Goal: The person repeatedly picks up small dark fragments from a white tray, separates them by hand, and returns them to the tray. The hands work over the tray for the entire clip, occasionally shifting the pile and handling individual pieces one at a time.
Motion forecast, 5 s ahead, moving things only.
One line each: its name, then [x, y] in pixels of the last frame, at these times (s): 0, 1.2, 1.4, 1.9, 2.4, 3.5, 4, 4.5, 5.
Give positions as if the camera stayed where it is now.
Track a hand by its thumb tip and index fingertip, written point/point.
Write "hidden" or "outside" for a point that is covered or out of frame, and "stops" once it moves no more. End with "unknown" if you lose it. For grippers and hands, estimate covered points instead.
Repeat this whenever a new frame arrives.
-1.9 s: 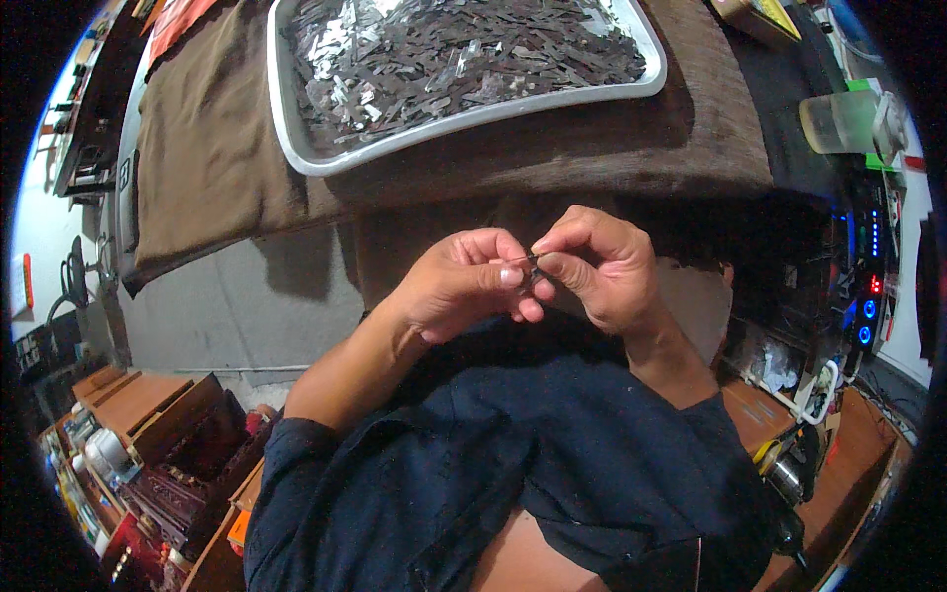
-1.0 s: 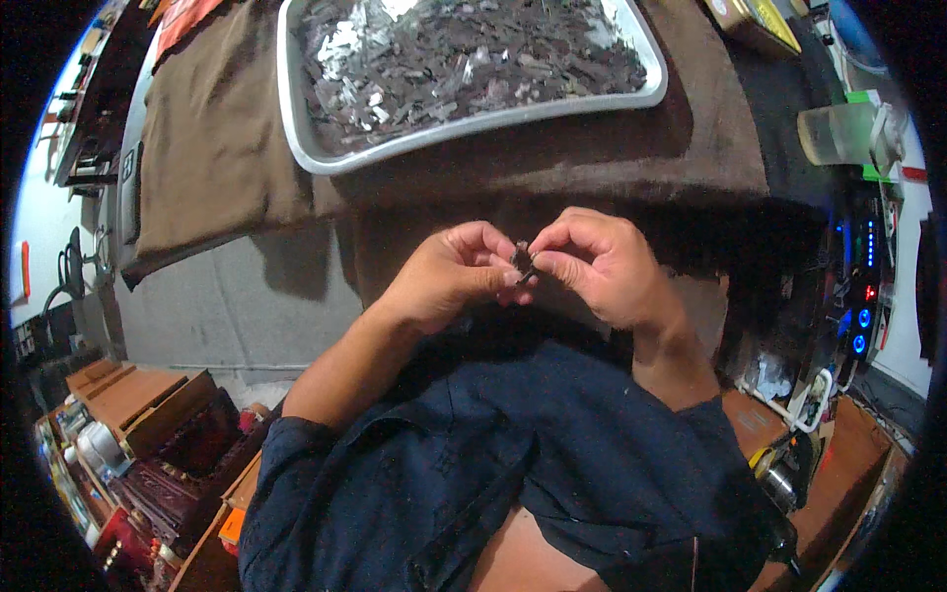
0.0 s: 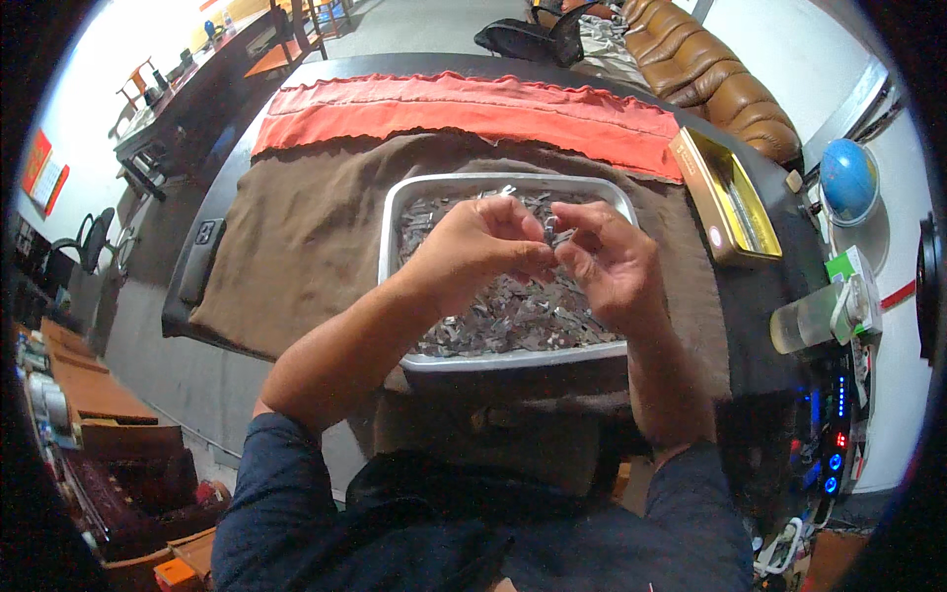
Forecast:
stack of thin dark metal pieces: [553, 234] [530, 243] [530, 242] [531, 238] [535, 246] [536, 251] [538, 254] [538, 255] [536, 246]
left hand: [546, 254]/[535, 239] [526, 257]/[523, 243] [527, 255]/[523, 242] [524, 249]/[518, 236] [528, 258]/[522, 245] [531, 270]/[522, 256] [529, 260]/[524, 250] stops
right hand: [555, 255]/[554, 212] [533, 283]/[537, 229] [532, 281]/[537, 229] [531, 277]/[546, 225] [529, 283]/[536, 234] [538, 267]/[538, 232] [527, 284]/[534, 228] [528, 286]/[530, 234] [539, 264]/[548, 236]

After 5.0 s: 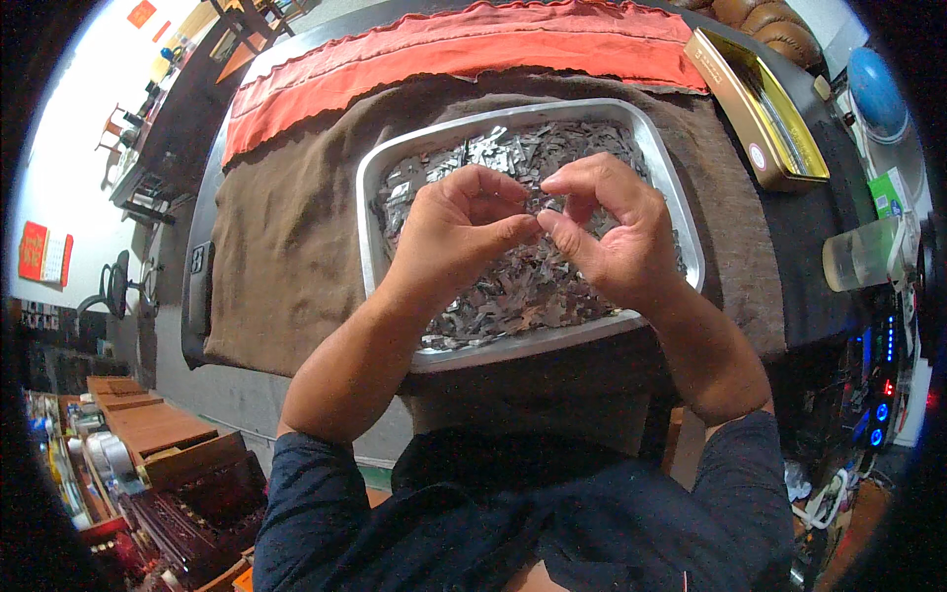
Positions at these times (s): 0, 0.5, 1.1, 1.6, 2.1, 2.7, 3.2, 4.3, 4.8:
left hand: [534, 224]/[521, 199] [533, 225]/[523, 204] [536, 231]/[522, 207] [544, 228]/[544, 245] [536, 222]/[527, 249] [528, 215]/[525, 254] [519, 208]/[522, 239] [531, 219]/[528, 259] [523, 211]/[523, 249]
right hand: [545, 227]/[550, 189] [567, 188]/[581, 209] [559, 188]/[568, 218] [552, 196]/[565, 230] [539, 207]/[545, 222] [550, 201]/[565, 226] [556, 191]/[571, 216] [554, 182]/[552, 208] [552, 188]/[554, 209]

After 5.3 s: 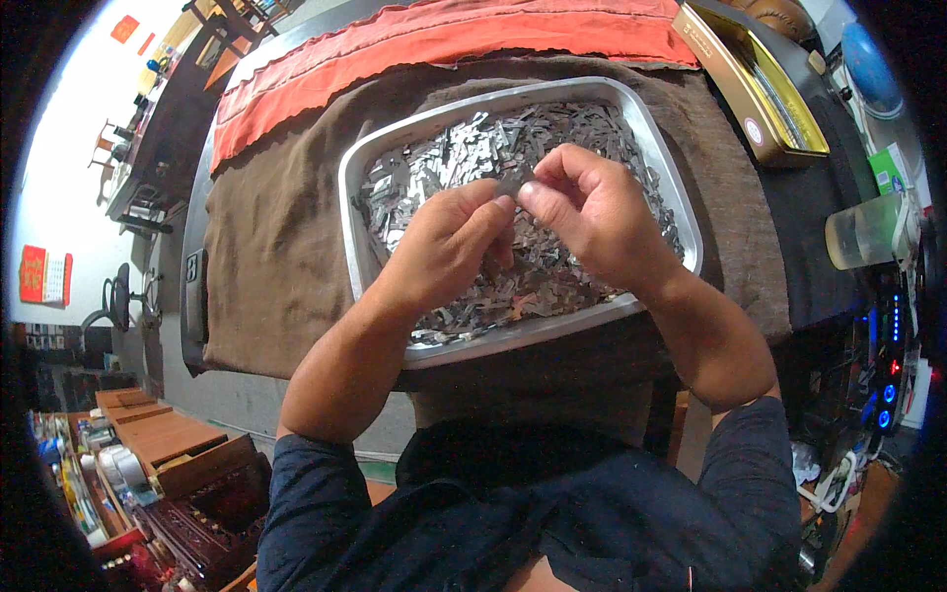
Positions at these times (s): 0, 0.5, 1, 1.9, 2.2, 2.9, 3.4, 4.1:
right hand: [533, 185]/[539, 198] [529, 181]/[541, 194] [539, 181]/[532, 178] [543, 187]/[533, 176] [541, 189]/[535, 181] [526, 182]/[540, 195] [537, 167]/[548, 176] [540, 185]/[537, 188]

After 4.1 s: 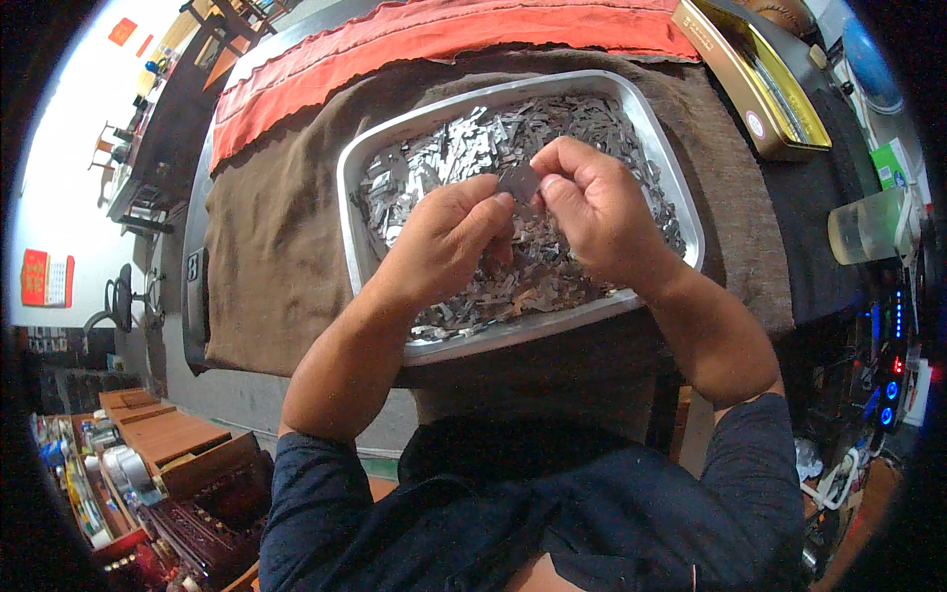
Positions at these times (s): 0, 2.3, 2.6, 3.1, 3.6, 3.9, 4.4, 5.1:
stack of thin dark metal pieces: [519, 182] [522, 197] [518, 197] [506, 190] [510, 204] [519, 209] [509, 201] [502, 199]
left hand: [503, 196]/[508, 230] [527, 220]/[524, 203] [525, 225]/[517, 175] [506, 199]/[500, 165] [521, 218]/[516, 171] [518, 216]/[515, 174] [497, 173]/[489, 165] [495, 159]/[499, 165]
right hand: [539, 179]/[536, 182] [528, 190]/[531, 199] [522, 195]/[524, 202] [518, 224]/[510, 168] [530, 241]/[502, 194] [532, 242]/[510, 198] [516, 234]/[518, 196] [516, 229]/[501, 196]

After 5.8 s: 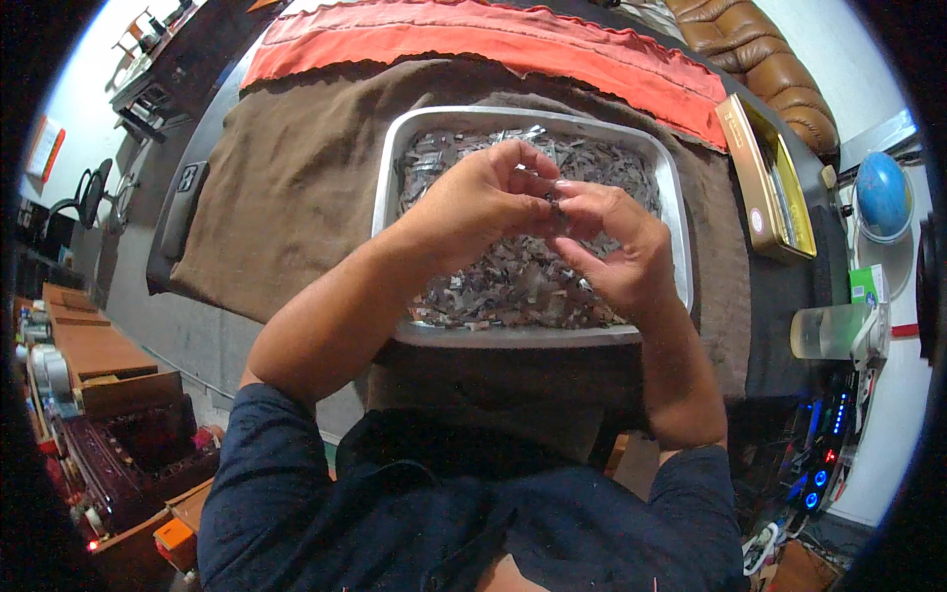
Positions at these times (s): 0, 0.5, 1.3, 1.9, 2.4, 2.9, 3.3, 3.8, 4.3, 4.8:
stack of thin dark metal pieces: [558, 213] [560, 239] [569, 219] [538, 235] [520, 220] [692, 413] hidden hidden hidden hidden
left hand: [552, 206]/[555, 176] [547, 219]/[550, 191] [561, 232]/[554, 213] [538, 225]/[523, 203] [513, 197]/[509, 181] [439, 125]/[456, 114] [402, 95]/[417, 76] [363, 114]/[378, 97] [362, 112]/[364, 102] [349, 109]/[354, 102]
right hand: [559, 245]/[564, 208] [561, 263]/[560, 225] [561, 261]/[574, 198] [542, 257]/[545, 216] [526, 242]/[535, 205] [671, 424]/[707, 426] [631, 462]/[642, 461] [636, 434]/[642, 433] stops

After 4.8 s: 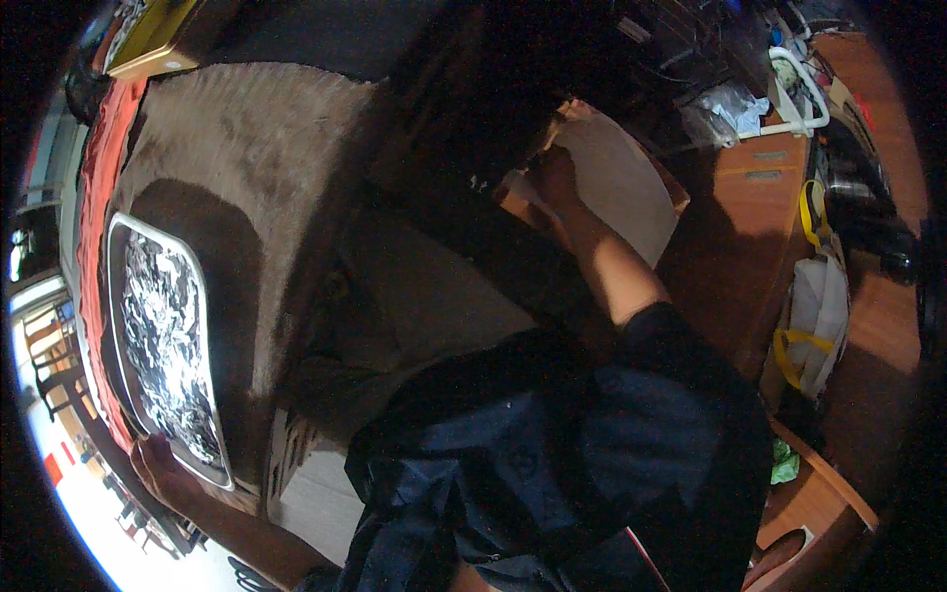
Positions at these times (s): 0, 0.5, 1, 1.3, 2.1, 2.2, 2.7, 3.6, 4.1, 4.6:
left hand: [142, 448]/[140, 437] [143, 455]/[143, 446] [145, 460]/[141, 452] [137, 458]/[137, 447] [150, 458]/[146, 451] [140, 452]/[141, 446] [75, 403]/[96, 404] [113, 364]/[109, 364] [143, 355]/[144, 345] [125, 348]/[129, 338]
right hand: [528, 166]/[531, 156] [541, 170]/[547, 156] [529, 174]/[534, 154] [526, 170]/[534, 158] [529, 166]/[538, 159] [539, 163]/[553, 147] [573, 80]/[571, 80] [190, 319]/[185, 301] [147, 346]/[151, 330] [123, 336]/[123, 321]

